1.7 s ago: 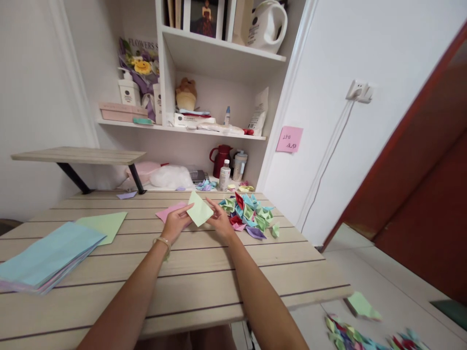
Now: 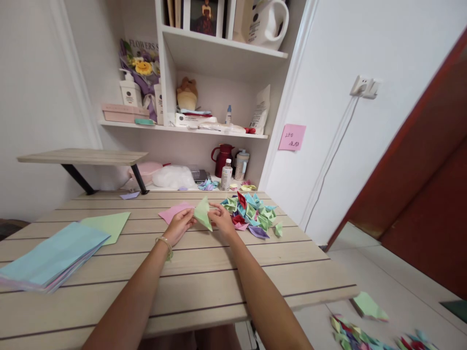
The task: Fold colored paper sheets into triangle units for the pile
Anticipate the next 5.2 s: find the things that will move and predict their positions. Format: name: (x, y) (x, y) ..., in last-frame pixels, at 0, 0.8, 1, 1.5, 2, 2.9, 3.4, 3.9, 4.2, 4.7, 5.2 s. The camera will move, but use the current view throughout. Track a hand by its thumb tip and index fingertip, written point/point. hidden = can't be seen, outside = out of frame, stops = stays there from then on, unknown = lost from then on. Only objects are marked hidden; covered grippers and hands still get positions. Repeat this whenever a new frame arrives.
light green paper sheet: (203, 214) (201, 225) (197, 223) (198, 218) (200, 215) (201, 215) (201, 214) (199, 216) (198, 214) (198, 212) (200, 215)
right hand: (207, 215)/(208, 207) (207, 218)/(204, 214) (204, 224)/(202, 217) (207, 219)/(205, 214) (209, 214)/(207, 212) (211, 213)/(213, 210) (205, 219)/(205, 210) (205, 218)/(202, 217) (204, 220)/(203, 221) (203, 219)/(202, 220) (205, 215)/(203, 219)

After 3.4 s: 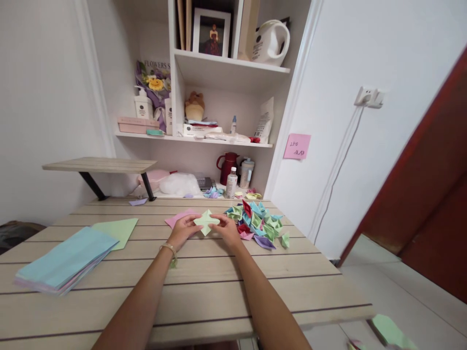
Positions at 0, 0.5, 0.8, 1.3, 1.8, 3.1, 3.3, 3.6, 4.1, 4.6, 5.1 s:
left hand: (202, 228)/(201, 218) (202, 226)/(200, 224) (203, 225)/(200, 226) (204, 225)/(203, 229) (205, 226)/(203, 228) (207, 222)/(207, 219) stops
right hand: (211, 227)/(211, 218) (211, 226)/(208, 225) (210, 228)/(208, 229) (209, 226)/(208, 228) (211, 223)/(208, 227) (209, 224)/(205, 218) stops

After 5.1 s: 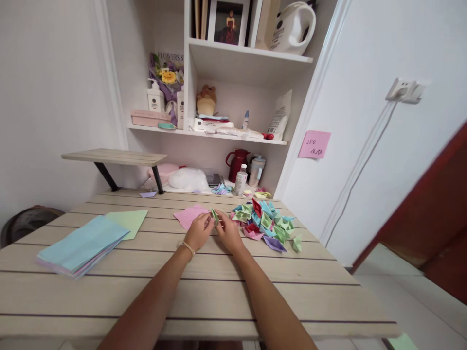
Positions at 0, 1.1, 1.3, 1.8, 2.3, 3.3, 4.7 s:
left hand: (214, 221)/(217, 219) (213, 221)/(216, 220) (216, 221)/(217, 216) (213, 218)/(215, 213) (211, 220)/(211, 214) (210, 216)/(210, 211) (213, 222)/(211, 221)
right hand: (218, 223)/(214, 210) (221, 222)/(217, 214) (224, 221)/(220, 213) (223, 218)/(223, 215) (223, 221)/(221, 215) (222, 219)/(221, 217) (223, 217)/(223, 210)

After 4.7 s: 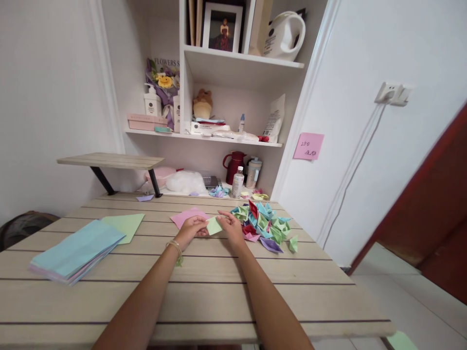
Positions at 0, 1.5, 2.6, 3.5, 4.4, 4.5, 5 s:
light green paper sheet: (214, 226) (211, 215) (211, 217) (211, 223) (210, 218) stops
left hand: (209, 224)/(207, 223) (209, 218)/(203, 211) (209, 218)/(208, 221) (212, 226)/(211, 225) (207, 219)/(209, 220) stops
right hand: (219, 219)/(219, 213) (219, 219)/(216, 220) (217, 220)/(217, 221) (217, 223)/(215, 223) (220, 217)/(216, 215) (218, 219)/(215, 216) (215, 222)/(213, 218)

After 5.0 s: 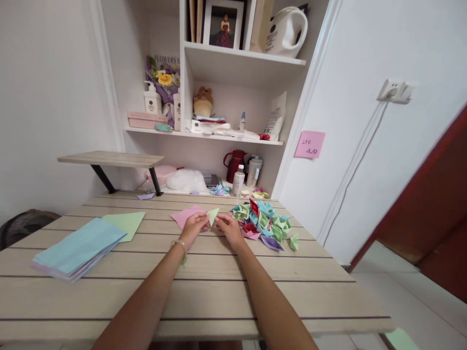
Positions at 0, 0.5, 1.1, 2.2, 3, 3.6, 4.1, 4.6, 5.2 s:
light green paper sheet: (212, 216) (214, 217) (213, 223) (213, 218) (211, 220) (211, 221) (211, 224) (210, 225) (207, 227)
right hand: (216, 220)/(214, 216) (217, 221)/(216, 218) (215, 224)/(215, 221) (219, 219)/(217, 215) (214, 224)/(218, 218) (214, 226)/(216, 220) (216, 221)/(215, 220) (216, 222)/(215, 224) (212, 226)/(210, 227)

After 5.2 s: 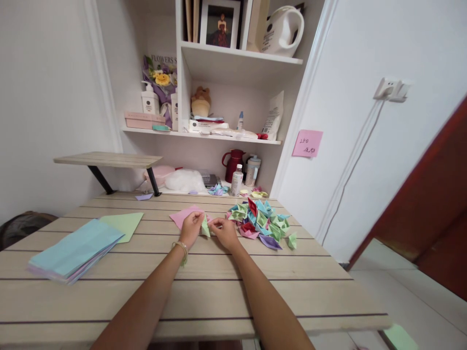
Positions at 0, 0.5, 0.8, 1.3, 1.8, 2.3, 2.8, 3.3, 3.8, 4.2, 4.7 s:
light green paper sheet: (205, 227) (204, 223) (208, 219) (211, 217) (210, 218) (211, 221) (208, 216) (209, 216) (250, 202) (241, 209) (241, 209)
pink paper sheet: (183, 215) (183, 215) (183, 215) (183, 215) (183, 215) (183, 215) (183, 215) (183, 215) (191, 217) (190, 215) (198, 204)
left hand: (206, 216)/(205, 216) (203, 214)/(202, 215) (204, 214)/(202, 214) (211, 222)/(210, 216) (211, 223)/(210, 221) (211, 224)/(210, 222) (207, 219)/(205, 217) (204, 217)/(205, 215) (202, 232)/(196, 223) (200, 224)/(198, 227) (190, 206)/(191, 205)
right hand: (210, 226)/(209, 227) (203, 230)/(207, 225) (209, 224)/(213, 219) (214, 222)/(215, 213) (214, 221)/(216, 214) (214, 223)/(217, 218) (219, 218)/(219, 214) (219, 220)/(217, 219) (256, 211)/(255, 209) (253, 212)/(252, 208) (220, 217)/(221, 208)

